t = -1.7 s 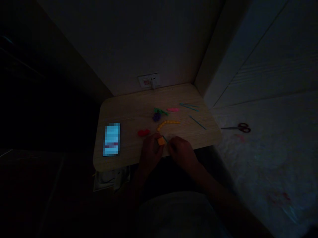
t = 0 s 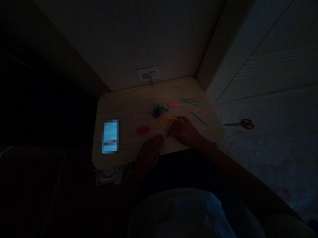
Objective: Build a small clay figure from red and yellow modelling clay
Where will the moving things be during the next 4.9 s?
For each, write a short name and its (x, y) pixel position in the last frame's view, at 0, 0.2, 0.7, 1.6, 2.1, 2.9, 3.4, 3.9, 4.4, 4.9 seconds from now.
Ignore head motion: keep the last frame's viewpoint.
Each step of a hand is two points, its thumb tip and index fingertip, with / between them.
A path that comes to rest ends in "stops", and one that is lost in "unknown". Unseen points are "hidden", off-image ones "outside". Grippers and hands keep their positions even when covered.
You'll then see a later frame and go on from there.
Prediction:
yellow clay block: (164, 139) (164, 139) (165, 138) (164, 139) (162, 138) (160, 135) (164, 134) (166, 131) (167, 133) (169, 133)
light blue plastic clay knife: (168, 135) (168, 134) (169, 135) (167, 133) (184, 121) (180, 127) (178, 125) (178, 125) (180, 127) (181, 128)
left hand: (158, 149)/(167, 140) (158, 149)/(167, 139) (158, 149)/(166, 139) (157, 149)/(164, 137) (161, 141)/(161, 135) (160, 138)/(162, 131) (167, 136)/(165, 130) (162, 136)/(166, 128) (165, 137)/(167, 129) (166, 137)/(168, 130)
right hand: (169, 134)/(168, 136) (170, 134)/(168, 136) (171, 134)/(168, 136) (169, 133)/(166, 135) (186, 125)/(181, 126) (185, 128)/(181, 129) (183, 128)/(181, 127) (183, 128)/(180, 126) (183, 127)/(181, 126) (186, 128)/(183, 128)

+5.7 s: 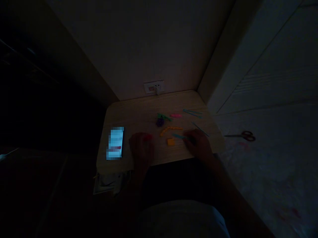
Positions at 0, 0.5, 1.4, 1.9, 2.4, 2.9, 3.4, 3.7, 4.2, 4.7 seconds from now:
large red clay lump: (147, 138) (157, 143) (171, 152) (168, 146) (164, 150) (163, 150) (165, 154) (166, 155) (165, 153) (195, 137)
left hand: (152, 142)/(151, 136) (159, 144)/(158, 141) (171, 150)/(172, 156) (168, 149)/(166, 144) (162, 149)/(164, 154) (153, 147)/(162, 155) (167, 157)/(163, 155) (167, 157)/(168, 152) (164, 152)/(167, 156) (144, 145)/(146, 146)
right hand: (186, 139)/(185, 137) (186, 139)/(186, 136) (172, 147)/(173, 152) (176, 142)/(171, 140) (167, 151)/(164, 156) (172, 148)/(167, 157) (168, 155)/(169, 156) (168, 153)/(172, 158) (167, 152)/(169, 156) (194, 135)/(193, 137)

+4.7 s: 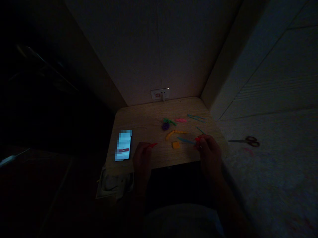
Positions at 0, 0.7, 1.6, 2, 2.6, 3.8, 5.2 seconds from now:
large red clay lump: (199, 139) (186, 143) (176, 147) (171, 150) (165, 149) (177, 149) (180, 150)
small tapered red clay piece: (152, 145) (156, 139) stops
left hand: (151, 146)/(153, 147) (158, 140)/(158, 138) (178, 146)/(181, 148) (177, 148)/(171, 152) (172, 147)/(167, 150) (176, 150)/(177, 150) (164, 148)/(163, 141)
right hand: (199, 138)/(198, 139) (182, 145)/(183, 147) (184, 142)/(179, 161) (188, 142)/(182, 159) (187, 144)/(186, 156) (179, 147)/(178, 147) (178, 147)/(177, 149)

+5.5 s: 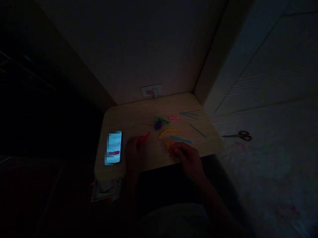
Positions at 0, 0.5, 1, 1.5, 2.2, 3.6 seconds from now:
large red clay lump: (174, 150) (173, 152) (172, 151) (174, 153) (171, 157) (194, 150)
small tapered red clay piece: (143, 138) (167, 155) hidden hidden hidden (140, 150)
left hand: (143, 141)/(144, 138) (172, 155)/(174, 153) (172, 154)/(171, 157) (173, 155)/(172, 160) (171, 158)/(167, 166) (135, 148)/(138, 151)
right hand: (174, 148)/(172, 150) (171, 151)/(169, 149) (168, 155)/(171, 155) (175, 149)/(175, 153) (173, 155)/(173, 157) (200, 146)/(192, 156)

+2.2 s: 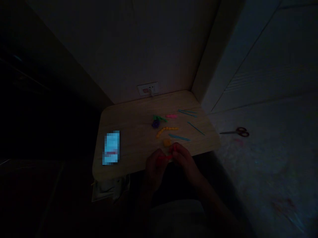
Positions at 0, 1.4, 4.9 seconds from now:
large red clay lump: (169, 155) (191, 148) (170, 157)
small tapered red clay piece: hidden (137, 149) (147, 142)
left hand: (168, 156)/(165, 164) (132, 147)/(135, 150) (163, 151)/(167, 145)
right hand: (170, 153)/(171, 155) (196, 143)/(188, 154) (182, 137)/(174, 123)

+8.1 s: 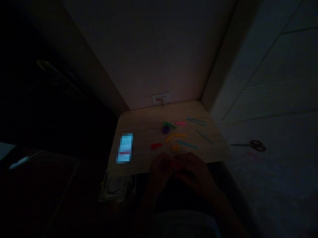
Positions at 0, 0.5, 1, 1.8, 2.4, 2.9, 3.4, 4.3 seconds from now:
yellow clay block: (175, 148) (176, 148) (171, 146) (169, 145) (169, 145) (169, 145) (170, 150) (172, 152)
large red clay lump: (174, 163) (191, 155) (186, 151) (185, 153) (184, 158) (183, 155) stops
left hand: (179, 166)/(172, 162) (176, 154)/(176, 146) (171, 149)/(174, 145) (182, 156)/(187, 154) (181, 159)/(185, 156) (177, 156)/(182, 154) (170, 152)/(172, 149) (172, 153)/(175, 151)
right hand: (175, 173)/(171, 163) (190, 157)/(188, 153) (186, 152)/(182, 147) (193, 147)/(189, 144) (187, 155)/(183, 155) (185, 156)/(182, 155) stops

